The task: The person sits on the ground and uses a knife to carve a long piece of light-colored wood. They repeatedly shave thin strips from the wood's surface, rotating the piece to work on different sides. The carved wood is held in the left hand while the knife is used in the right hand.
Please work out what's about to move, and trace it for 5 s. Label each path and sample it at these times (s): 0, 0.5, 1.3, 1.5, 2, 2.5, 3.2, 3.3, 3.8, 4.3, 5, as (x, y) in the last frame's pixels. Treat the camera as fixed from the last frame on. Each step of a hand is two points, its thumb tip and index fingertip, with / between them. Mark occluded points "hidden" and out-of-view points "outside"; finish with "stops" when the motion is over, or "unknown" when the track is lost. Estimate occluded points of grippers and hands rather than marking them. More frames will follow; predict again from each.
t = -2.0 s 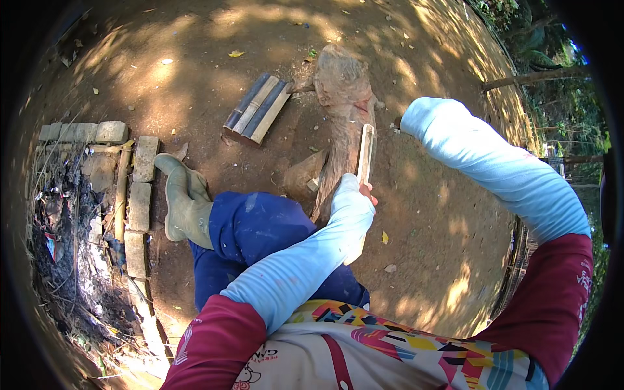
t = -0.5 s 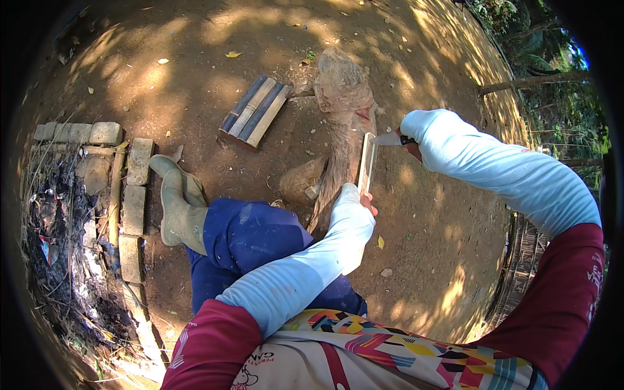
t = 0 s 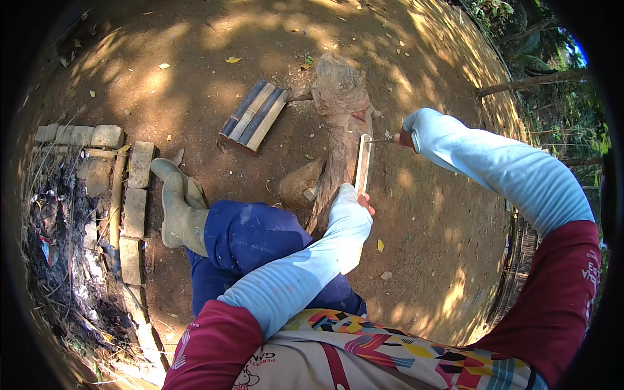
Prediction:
right hand: (398, 137)/(411, 146) (398, 130)/(400, 142) (398, 135)/(404, 128) (399, 140)/(409, 143) (395, 149)/(401, 154) (392, 138)/(402, 147) (413, 142)/(412, 144) (407, 142)/(410, 146) (396, 141)/(400, 127) (392, 136)/(404, 142) (397, 135)/(402, 154)

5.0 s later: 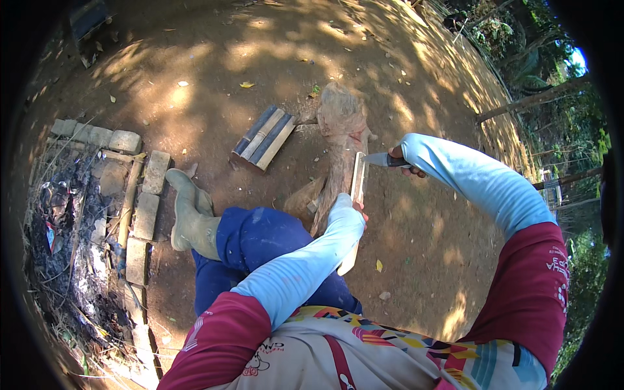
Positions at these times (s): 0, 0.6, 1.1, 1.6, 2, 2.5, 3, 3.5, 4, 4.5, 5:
long light-colored carved wood strip: (356, 200) (350, 197) (341, 217) (387, 223) (392, 243) (383, 231) (382, 237) (354, 228) (344, 227) (344, 225) (348, 210)
dark-handled knife: (388, 160) (401, 165) (399, 198) (413, 204) (412, 207) (448, 228) (443, 232) (400, 196) (389, 185) (383, 178) (382, 167)
left hand: (354, 202)/(359, 207) (354, 192)/(360, 199) (349, 208)/(352, 216) (390, 245)/(392, 241) (398, 273)/(394, 259) (382, 270)/(370, 218) (383, 277)/(373, 237) (365, 219)/(357, 218) (354, 216)/(348, 221) (353, 217)/(349, 222) (355, 192)/(349, 202)
right hand: (387, 152)/(393, 169) (393, 177)/(396, 172) (388, 203)/(386, 201) (397, 205)/(394, 208) (394, 211)/(392, 212) (433, 242)/(418, 221) (413, 244)/(405, 232) (394, 217)/(401, 203) (399, 192)/(400, 193) (398, 184)/(395, 178) (397, 177)/(393, 175)

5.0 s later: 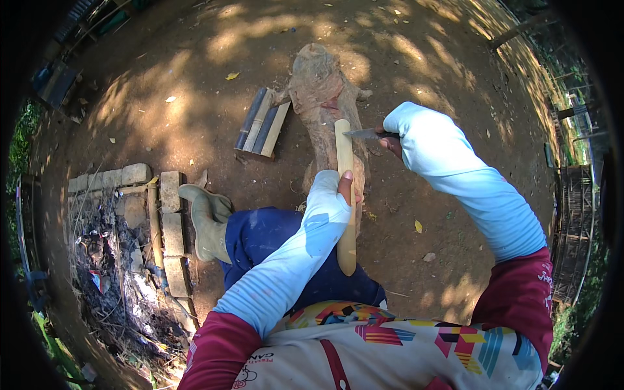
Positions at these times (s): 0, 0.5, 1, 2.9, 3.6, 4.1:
dark-handled knife: (373, 134) (370, 135) (373, 133) (372, 131) (365, 127) (352, 126)
left hand: (349, 171)/(348, 182) (350, 181)/(334, 149) (355, 185)/(340, 146) stops
right hand: (396, 142)/(391, 140) (389, 140)/(391, 142) (396, 142)/(389, 139) (395, 141)/(398, 145) (356, 131)/(392, 133) (381, 134)/(384, 126)

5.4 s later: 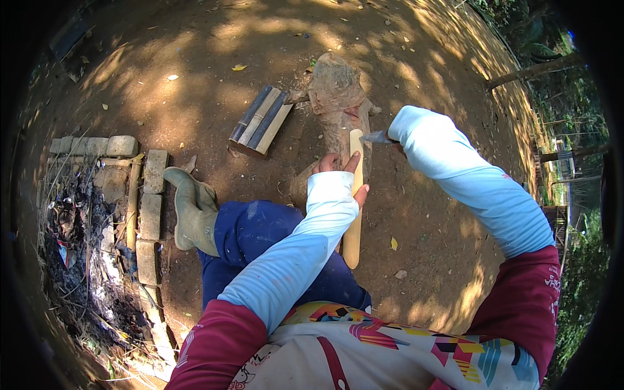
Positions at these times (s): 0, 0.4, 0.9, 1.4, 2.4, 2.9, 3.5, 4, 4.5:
dark-handled knife: (384, 137) (384, 137) (384, 137) (370, 135) (373, 135) (382, 135) (383, 132) (364, 135) (381, 132)
right hand: (396, 140)/(406, 144) (396, 138)/(405, 149) (391, 136)/(401, 139) (373, 142)/(394, 136) (384, 124)/(389, 130) (396, 133)/(398, 133) (387, 133)/(404, 133) (386, 137)/(389, 130) (378, 136)/(391, 128)

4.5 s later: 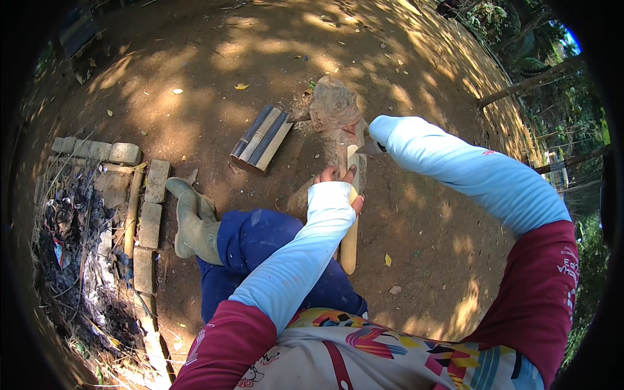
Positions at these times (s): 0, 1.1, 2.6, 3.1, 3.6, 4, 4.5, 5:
long light-colored carved wood strip: (352, 202) (351, 201) (290, 376) (269, 379) (247, 373) (241, 368) (229, 351) (202, 310)
dark-handled knife: (374, 147) (407, 160) (428, 264) (386, 291) (365, 341) (340, 342) (321, 346) (290, 347)
left hand: (359, 201)/(352, 169) (356, 198)/(343, 168) outside/(288, 258) (282, 388)/(257, 318) (220, 368)/(248, 314) (224, 350)/(241, 333) (224, 327)/(227, 301) (210, 299)/(210, 289)
right hand: (371, 151)/(383, 143) (402, 171)/(405, 169) (425, 288)/(424, 264) (395, 310)/(387, 283) (391, 339)/(382, 349) (383, 338)/(356, 363) (367, 355)/(335, 345) (313, 362)/(291, 339)

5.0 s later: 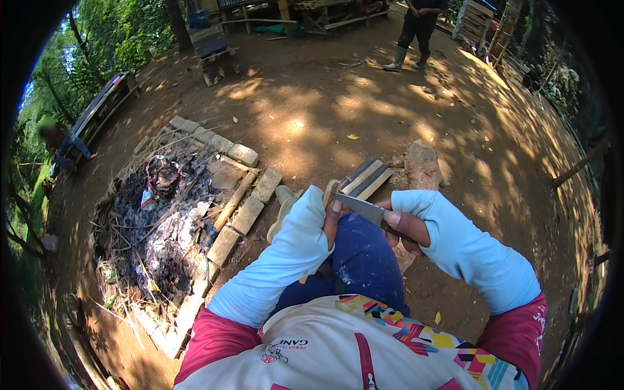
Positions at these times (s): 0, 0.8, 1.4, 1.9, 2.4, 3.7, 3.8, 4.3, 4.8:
long light-colored carved wood strip: (324, 213) (327, 212) (328, 225) (323, 228) (318, 257) (329, 203) (333, 207) (327, 198) (289, 256)
dark-handled knife: (377, 215) (371, 225) (373, 244) (364, 254) (361, 219) (363, 240) (362, 246) (366, 200) (347, 199)
left hand: (337, 202)/(334, 204) (329, 210)/(328, 202) (328, 227)/(330, 216) (328, 227)/(336, 224) (336, 224)/(336, 229) (331, 207)/(340, 204) (334, 209)/(347, 207) (332, 200)/(331, 201) (335, 215)/(336, 218)
right hand: (388, 219)/(376, 221) (384, 244)/(382, 219) (379, 249)/(379, 262) (371, 257)/(365, 268) (378, 229)/(383, 223) (373, 238)/(356, 253) (375, 245)/(354, 261) (383, 212)/(387, 208) (362, 204)/(370, 195)

